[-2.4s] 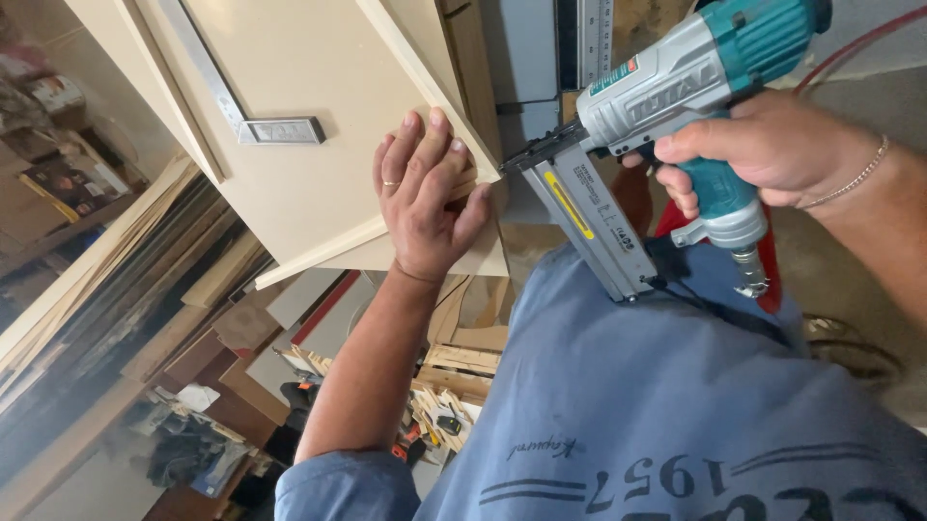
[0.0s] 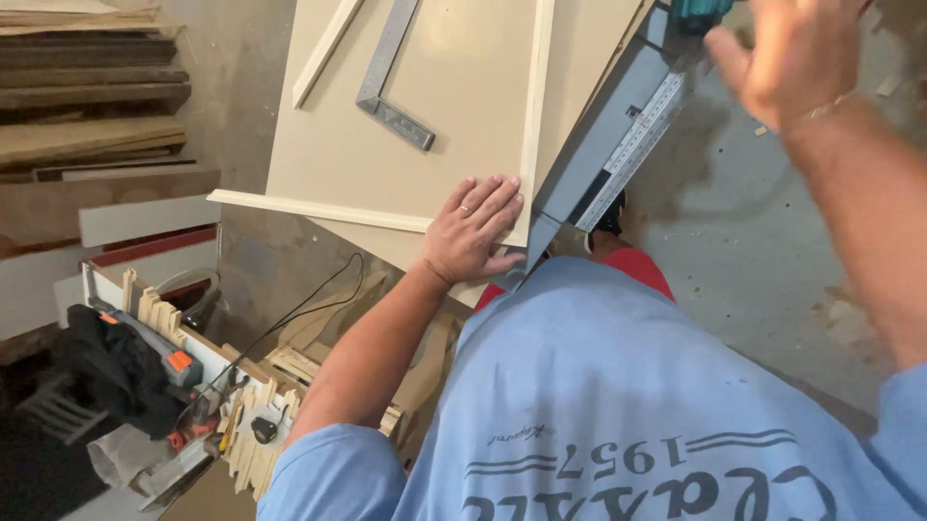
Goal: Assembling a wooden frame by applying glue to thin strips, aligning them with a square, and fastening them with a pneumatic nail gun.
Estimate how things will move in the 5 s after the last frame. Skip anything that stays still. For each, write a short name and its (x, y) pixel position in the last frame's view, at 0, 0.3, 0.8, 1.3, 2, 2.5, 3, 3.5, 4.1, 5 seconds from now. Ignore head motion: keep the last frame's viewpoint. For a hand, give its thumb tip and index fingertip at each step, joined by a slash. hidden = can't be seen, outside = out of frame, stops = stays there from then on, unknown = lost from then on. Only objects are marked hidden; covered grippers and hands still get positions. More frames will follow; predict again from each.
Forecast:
left hand: (528, 255)/(524, 198) (522, 260)/(518, 199) (515, 262)/(512, 202) (518, 263)/(518, 201) (520, 256)/(521, 197) (514, 259)/(509, 198) (477, 229)/(480, 216) (460, 259)/(448, 250) (475, 239)/(472, 237) (490, 288)/(492, 289)

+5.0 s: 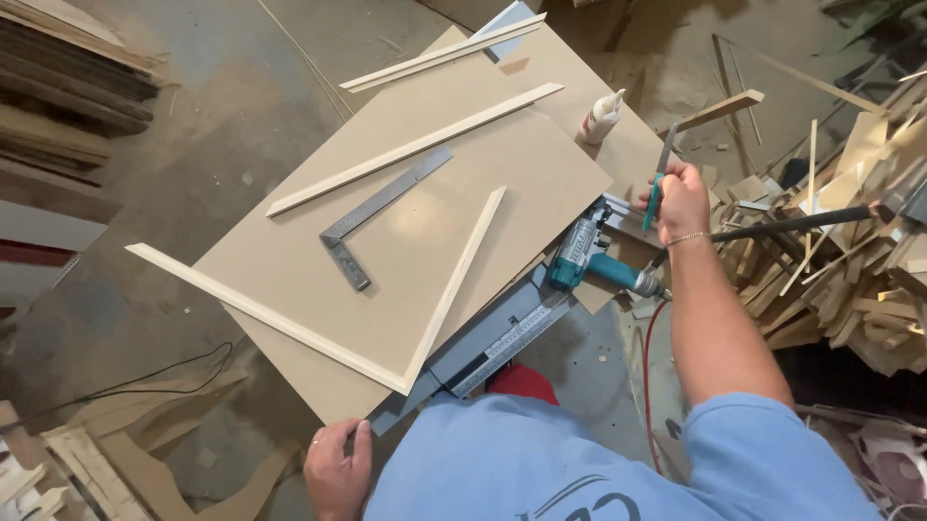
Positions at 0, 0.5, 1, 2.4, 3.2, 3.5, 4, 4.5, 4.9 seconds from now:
knife with teal handle: (660, 174) (542, 266) (446, 321) (440, 346) (447, 345) (447, 345) (438, 291) (432, 320) (373, 338)
left hand: (362, 423)/(363, 425) (346, 385)/(340, 384) (427, 384)/(372, 371) (402, 378)/(369, 369) (407, 377)/(371, 368) (410, 376)/(371, 368) (411, 376)/(371, 368) (444, 350)/(427, 338) (345, 380)/(338, 373)
right hand: (666, 185)/(664, 171) (529, 287)/(522, 268) (436, 325)/(418, 325) (402, 346)/(407, 351) (408, 346)/(413, 349) (406, 345)/(413, 349) (406, 298)/(409, 300) (384, 323)/(382, 317) (416, 377)/(420, 374)

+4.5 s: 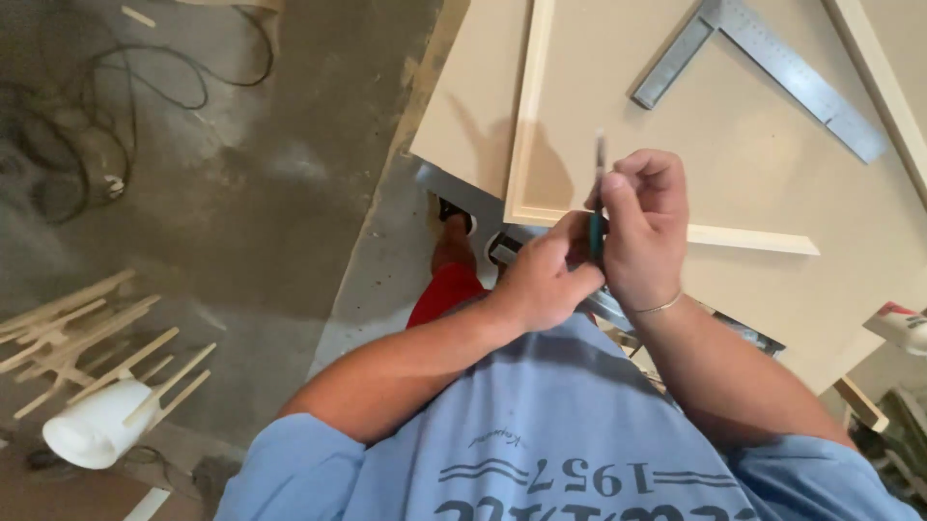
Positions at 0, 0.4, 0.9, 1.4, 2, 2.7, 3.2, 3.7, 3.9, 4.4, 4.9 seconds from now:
knife with teal handle: (598, 200) (549, 132) (573, 128) (572, 128) (575, 121) (576, 121) (561, 131) (568, 250) (606, 227) (589, 208) (566, 220)
L-shaped wooden frame piece: (514, 214) (514, 214) (512, 213) (513, 215) (510, 211) (512, 209) (518, 209) (533, 209) (533, 209) (498, 225) (497, 227)
left hand: (607, 266)/(608, 229) (510, 133)/(520, 120) (524, 112)/(540, 99) (521, 110)/(541, 96) (523, 108)/(539, 86) (529, 107)/(543, 87) (530, 114)/(548, 76) (556, 273)/(533, 278) (544, 268)/(522, 257) (490, 230)/(488, 231) (483, 226)/(478, 213)
right hand: (622, 168)/(632, 162) (554, 237)/(555, 237) (541, 234)/(523, 223) (558, 269)/(596, 259) (533, 301)/(556, 260) (513, 305)/(545, 284) (583, 237)/(587, 244) (557, 259)/(541, 230) (589, 232)/(558, 232) (598, 221)/(602, 210) (584, 221)/(591, 221)

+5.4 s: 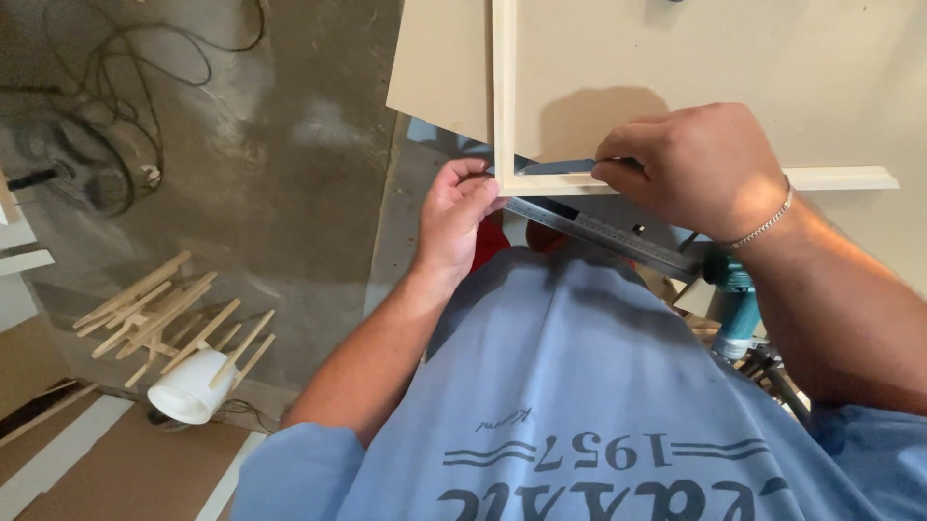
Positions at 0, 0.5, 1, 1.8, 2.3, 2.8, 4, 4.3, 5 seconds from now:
knife with teal handle: (582, 166) (683, 96) (725, 119) (596, 147) (592, 148) (590, 149) outside outside (884, 330)
L-shaped wooden frame piece: (505, 187) (506, 190) (506, 190) (517, 182) (518, 181) (516, 171) (505, 164) (499, 161) (498, 135)
left hand: (492, 184)/(483, 168) (468, 182)/(468, 178) (452, 176)/(450, 219) (492, 165)/(513, 188) (505, 174)/(500, 192) (509, 173)/(505, 183) (468, 170)/(473, 173) (498, 165)/(494, 154) (491, 147)/(485, 145)
right hand: (606, 160)/(613, 162) (652, 137)/(670, 139) (682, 148)/(695, 174) (593, 143)/(619, 158) (589, 145)/(616, 158) (584, 146)/(613, 157) (883, 140)/(820, 201) outside (857, 334)/(893, 336)

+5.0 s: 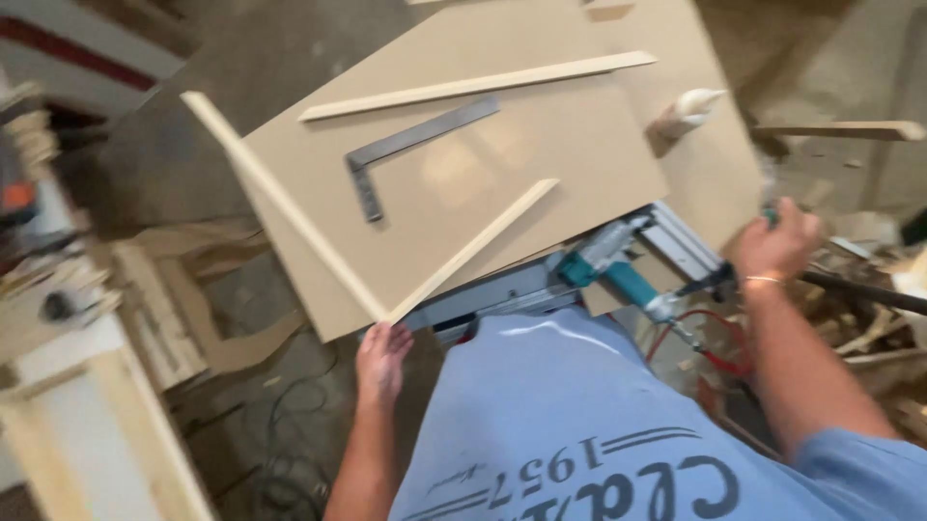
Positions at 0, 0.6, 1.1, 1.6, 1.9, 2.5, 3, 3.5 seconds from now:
knife with teal handle: (768, 205) (707, 256) stops
L-shaped wooden frame piece: (388, 318) (390, 326) (377, 334) (367, 342) (343, 317) (371, 259) (388, 290) (348, 267)
left hand: (386, 327)/(388, 327) (392, 334)/(398, 340) (346, 347)/(349, 352) (326, 299)/(304, 266) (267, 249)/(253, 243) (301, 336)/(304, 311) (323, 363)/(326, 339) (290, 357)/(288, 341)
right hand: (764, 222)/(785, 202) (636, 207)/(658, 188) (418, 323)/(398, 302) (392, 321)/(382, 315) (354, 328)/(343, 319) (382, 324)/(385, 317) (371, 312)/(378, 329) (400, 346)/(402, 332)

